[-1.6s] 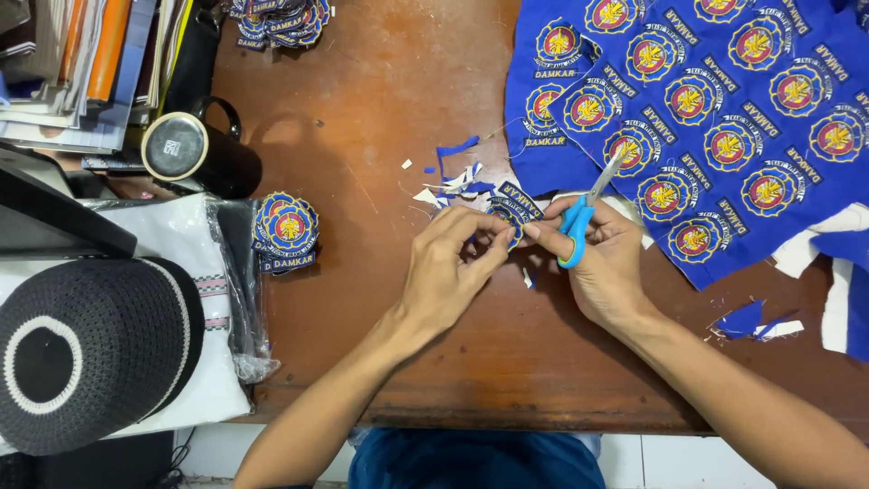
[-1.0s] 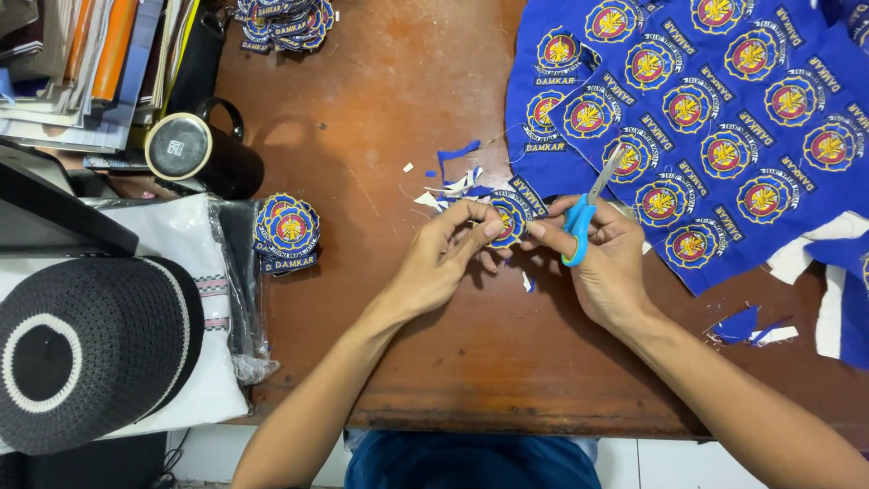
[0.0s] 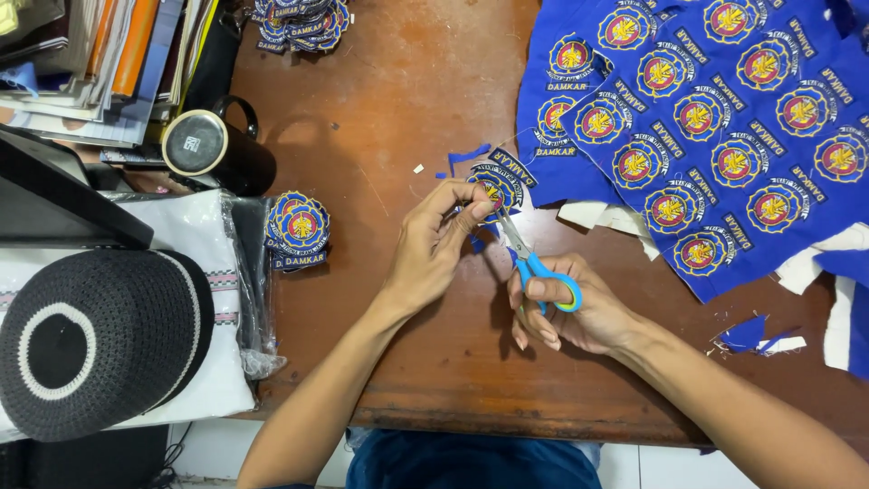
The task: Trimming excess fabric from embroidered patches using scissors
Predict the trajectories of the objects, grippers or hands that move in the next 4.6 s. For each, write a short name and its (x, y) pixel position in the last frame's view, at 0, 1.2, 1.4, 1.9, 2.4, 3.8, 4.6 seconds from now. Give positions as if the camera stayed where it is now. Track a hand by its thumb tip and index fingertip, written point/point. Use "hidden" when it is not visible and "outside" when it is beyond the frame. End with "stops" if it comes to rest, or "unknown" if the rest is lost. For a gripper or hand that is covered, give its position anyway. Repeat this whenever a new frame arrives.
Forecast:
blue-handled scissors: (531, 266) (603, 218) (615, 212) (615, 218) (609, 210) (533, 281) (534, 282)
embroidered DAMKAR patch: (498, 186) (537, 211) (545, 202) (543, 205) (536, 213) (509, 195) (509, 194)
left hand: (484, 205)/(490, 207) (499, 217)/(501, 217) (470, 210)/(478, 209) (515, 239)/(512, 234) (509, 250)/(506, 253) (486, 233)/(485, 236) (483, 232)/(480, 238)
right hand: (527, 287)/(509, 300) (555, 219)/(583, 211) (563, 212)/(592, 206) (563, 215)/(591, 211) (553, 219)/(579, 215) (518, 324)/(524, 316) (525, 324)/(525, 318)

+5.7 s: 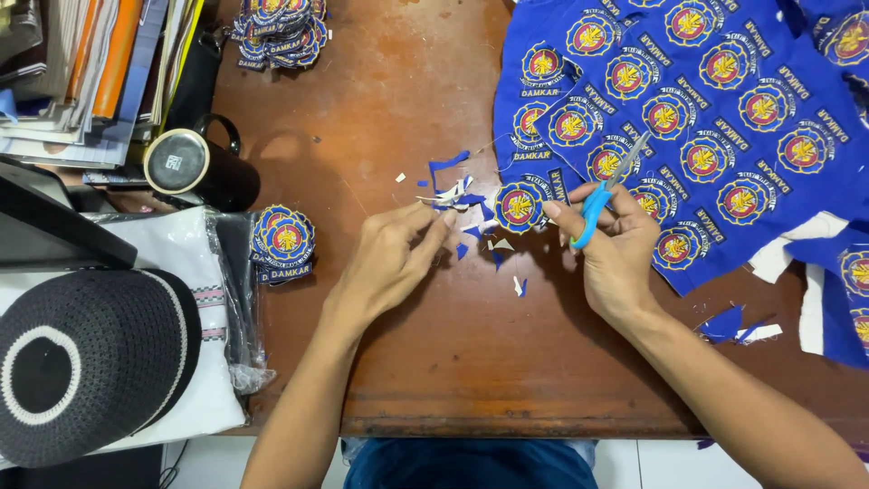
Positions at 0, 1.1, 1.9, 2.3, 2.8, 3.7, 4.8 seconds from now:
blue-handled scissors: (602, 197) (510, 273) (511, 269) (563, 217) (558, 225) (556, 228) (561, 221)
embroidered DAMKAR patch: (527, 202) (468, 223) (472, 229) (476, 231) (499, 245) stops
left hand: (452, 218)/(446, 244) (473, 228)/(466, 199) (475, 232)/(468, 204) (479, 231)/(472, 202) (495, 236)/(503, 225) (492, 238)/(497, 231) (483, 238)/(482, 234)
right hand: (548, 208)/(572, 201) (499, 312)/(496, 310) (503, 307)/(495, 305) (521, 234)/(538, 218) (517, 242)/(539, 219) (518, 243)/(539, 221) (518, 237)/(542, 213)

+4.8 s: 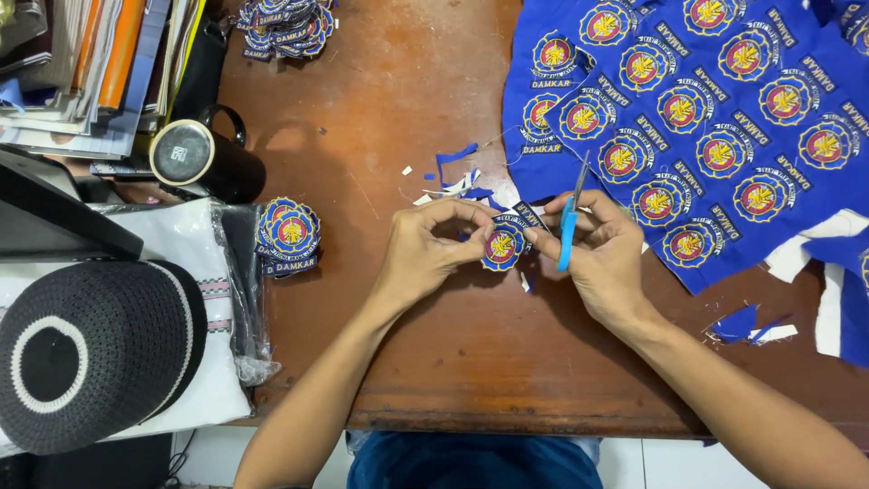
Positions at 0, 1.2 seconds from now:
blue-handled scissors: (570, 215) (522, 265)
embroidered DAMKAR patch: (508, 239) (496, 219)
left hand: (490, 232)/(489, 228) (480, 207)/(481, 202)
right hand: (526, 231)/(551, 207) (522, 294)/(503, 307)

